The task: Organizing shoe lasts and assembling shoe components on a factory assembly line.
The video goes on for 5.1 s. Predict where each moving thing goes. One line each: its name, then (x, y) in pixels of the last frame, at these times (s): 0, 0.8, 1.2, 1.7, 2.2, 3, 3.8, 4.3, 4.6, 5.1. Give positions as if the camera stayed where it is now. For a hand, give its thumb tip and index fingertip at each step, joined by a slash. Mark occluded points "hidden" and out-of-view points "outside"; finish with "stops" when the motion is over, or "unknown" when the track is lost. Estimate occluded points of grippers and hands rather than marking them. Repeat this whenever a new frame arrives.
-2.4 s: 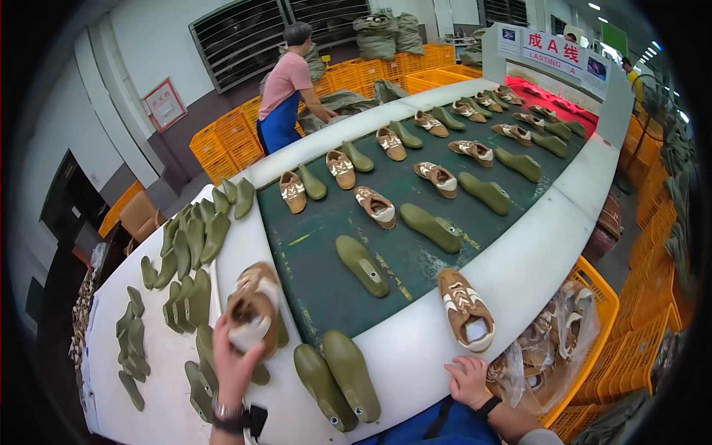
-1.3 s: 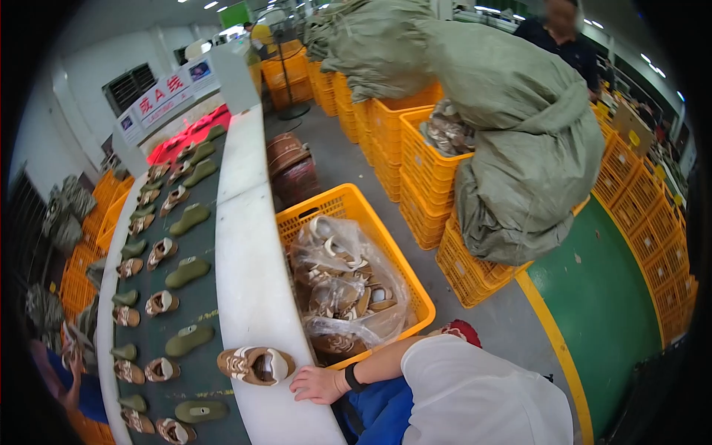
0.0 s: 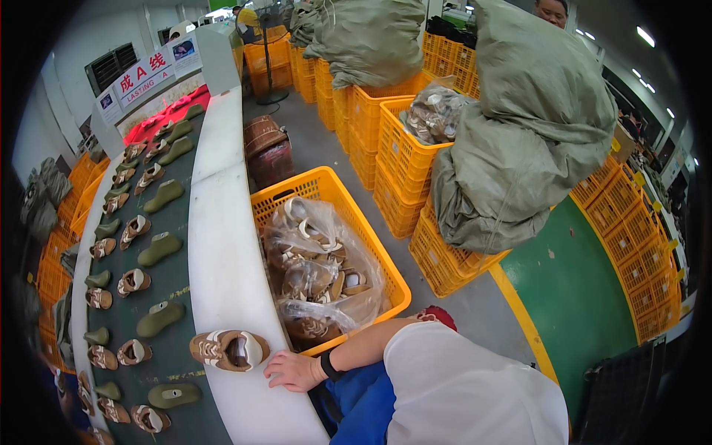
brown and white shoe upper: (229, 350) (229, 350) (229, 350) (229, 350) (229, 350) (229, 350) (226, 340) (232, 417) outside outside
green shoe last: outside outside outside outside outside outside (195, 436) stops
right hand: (285, 386)/(273, 386) (289, 373)/(278, 372) (289, 374)/(278, 373) (288, 374)/(277, 374) (290, 375)/(279, 375) (293, 377)/(281, 378) (270, 354)/(253, 349) (234, 424)/(228, 417) outside outside

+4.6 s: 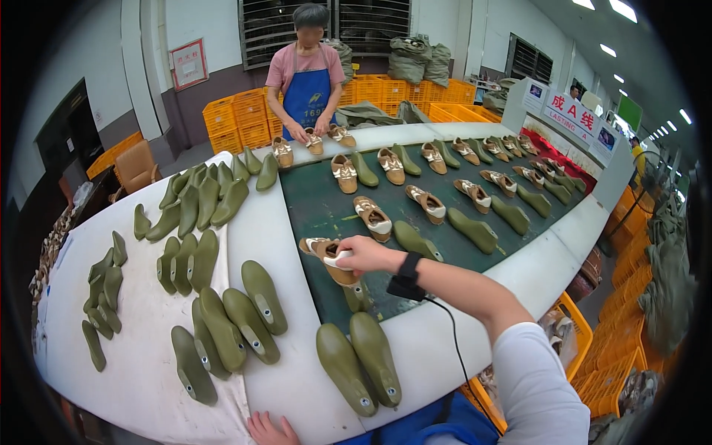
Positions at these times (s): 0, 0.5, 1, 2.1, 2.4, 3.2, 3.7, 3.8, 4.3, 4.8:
brown and white shoe upper: (332, 258) (307, 234) (332, 234) stops
green shoe last: (251, 325) (251, 325) (251, 325) (251, 325) (251, 325) (228, 339) hidden hidden hidden (264, 336)
green shoe last: (222, 328) (222, 328) (222, 328) (222, 328) (213, 314) (255, 333) hidden hidden hidden (296, 343)
left hand: (283, 421)/(264, 414) (284, 422)/(264, 415) (278, 420)/(262, 414) (276, 403)/(255, 393) (263, 329)/(233, 315) (251, 345)/(235, 343) (286, 294)/(269, 277) (288, 295)/(276, 278) (282, 355)/(285, 328) (286, 355)/(273, 355)
right hand: (338, 264)/(340, 261) (315, 260)/(303, 244) outside (380, 384)/(370, 371) (371, 389)/(364, 377) (367, 389)/(360, 378) (360, 388)/(355, 378) (357, 386)/(350, 376) (348, 386)/(341, 376) (373, 392)/(365, 380)

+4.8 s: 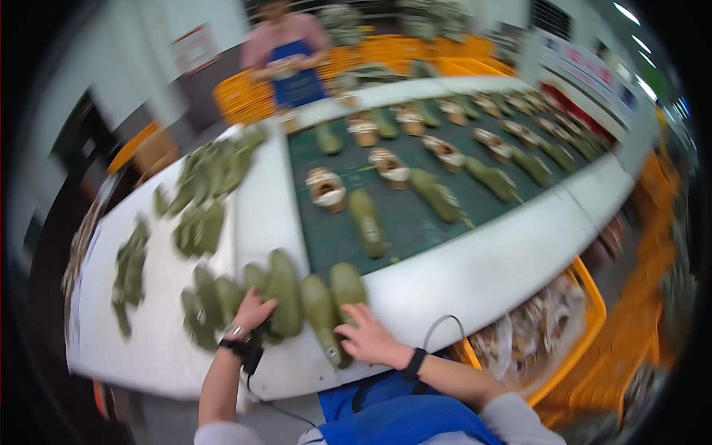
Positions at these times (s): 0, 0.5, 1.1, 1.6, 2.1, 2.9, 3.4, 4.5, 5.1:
green shoe last: (256, 286) (239, 310) (249, 305) (250, 304) (246, 309) stops
green shoe last: (284, 293) (297, 313) stops
green shoe last: (229, 298) (207, 286) (225, 297) (224, 299) (223, 312) (223, 312) (223, 312) (223, 312) hidden
left hand: (275, 303)/(267, 304) (235, 297)/(218, 286) (228, 302)/(226, 303) (246, 315)/(236, 319) (254, 338)/(233, 331) (311, 383)/(272, 367) (320, 387)/(286, 364) outside/(224, 444) (133, 366)/(127, 355)

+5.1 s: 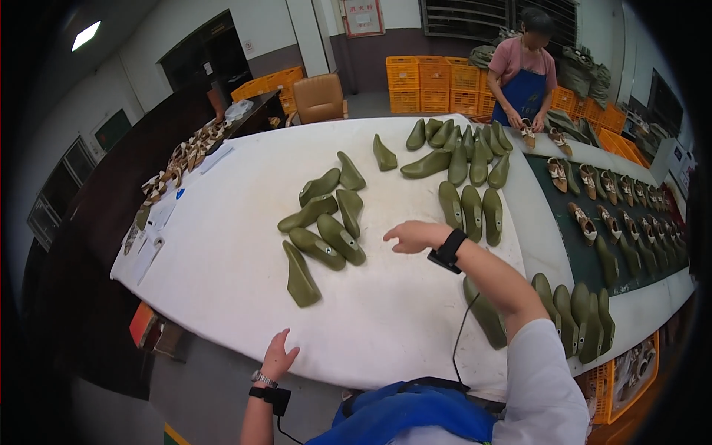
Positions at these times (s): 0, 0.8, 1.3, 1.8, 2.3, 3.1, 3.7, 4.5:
green shoe last: (300, 275) (300, 275) (300, 275) (300, 275) (308, 280) (379, 320) (412, 319) (413, 316)
green shoe last: (317, 248) (317, 248) (317, 248) (317, 248) (313, 246) (416, 319) (447, 313) (448, 314)
green shoe last: (340, 239) (349, 247) (408, 256) (493, 186) stops
green shoe last: (349, 211) (349, 211) (349, 211) (349, 211) (349, 211) (349, 211) (349, 211) (349, 240)
left hand: (299, 350)/(287, 331) (320, 263)/(324, 248) (317, 266)/(320, 250) (317, 265)/(318, 250) (311, 261)/(306, 244) (386, 332)/(391, 293) (377, 265)/(367, 244) (339, 257)/(338, 247)
right hand: (396, 250)/(386, 239) (353, 257)/(368, 257) (424, 246)/(417, 256) (347, 240)/(348, 231) (312, 261)/(320, 246) (410, 346)/(427, 332) (402, 348)/(415, 332) (404, 343)/(415, 332)

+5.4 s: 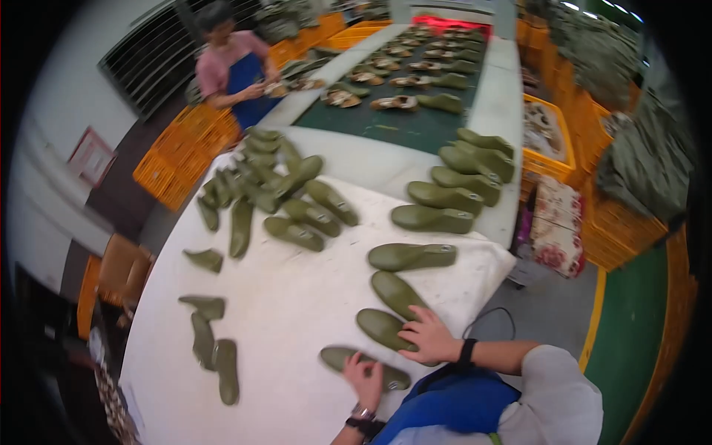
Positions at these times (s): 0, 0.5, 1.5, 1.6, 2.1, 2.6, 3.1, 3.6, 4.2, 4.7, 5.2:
green shoe last: (385, 329) (404, 313) (398, 311) stops
green shoe last: (399, 296) (407, 278) stops
green shoe last: (364, 368) (378, 333) stops
green shoe last: (227, 372) (227, 372) (351, 374) (354, 374) (363, 364) (365, 359) stops
green shoe last: (204, 339) (204, 339) (204, 339) (204, 339) (204, 339) (204, 339) (226, 358) (323, 380) (347, 381) (352, 383) (339, 374)
left hand: (375, 368)/(367, 367) (344, 331)/(324, 318) (389, 373)/(380, 374) (394, 371)/(386, 374) (398, 377)/(357, 359) (235, 351)/(212, 342) (227, 368)/(214, 363) (341, 401)/(319, 397) (357, 383)/(347, 375) (341, 386)/(329, 370) (212, 298)/(197, 310)
right hand: (403, 352)/(403, 336) (418, 321)/(415, 307) (409, 326)/(410, 312) (408, 326)/(409, 312) (410, 324)/(409, 309) (420, 325)/(417, 309) (415, 327)/(414, 312) (408, 327)/(409, 312) (405, 327)/(406, 312) (412, 324)/(410, 309) (420, 329)/(418, 313)

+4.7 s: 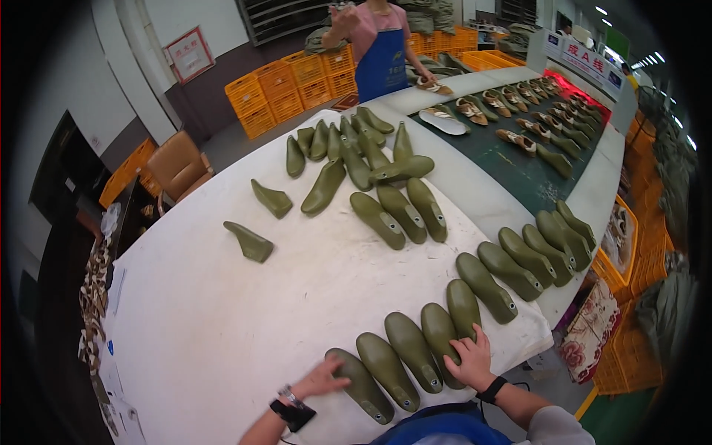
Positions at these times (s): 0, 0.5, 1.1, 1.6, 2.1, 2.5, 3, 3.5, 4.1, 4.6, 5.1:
green shoe last: (359, 385) (351, 369) stops
green shoe last: (250, 243) (249, 242) (274, 329) (324, 380) (336, 398) (341, 402) (336, 405) (340, 407) (339, 402) (503, 364) (524, 286)
left hand: (348, 383)/(343, 362) (258, 239)/(236, 241) (287, 343)/(262, 325) (338, 403)/(308, 384) (343, 402)/(318, 390) (343, 402)/(336, 391) (365, 398)/(358, 388) (355, 403)/(354, 391) (333, 417)/(321, 404) (481, 381)/(470, 367) (507, 320)/(498, 303)
right hand: (448, 358)/(454, 343) (452, 366)/(458, 350) (442, 358)/(450, 345) (437, 353)/(445, 341) (435, 351)/(444, 340) (434, 344)/(444, 331) (635, 304)/(637, 280) (489, 439)/(483, 434) (527, 420)/(525, 416) (551, 374)/(548, 371) (564, 371)/(562, 371)

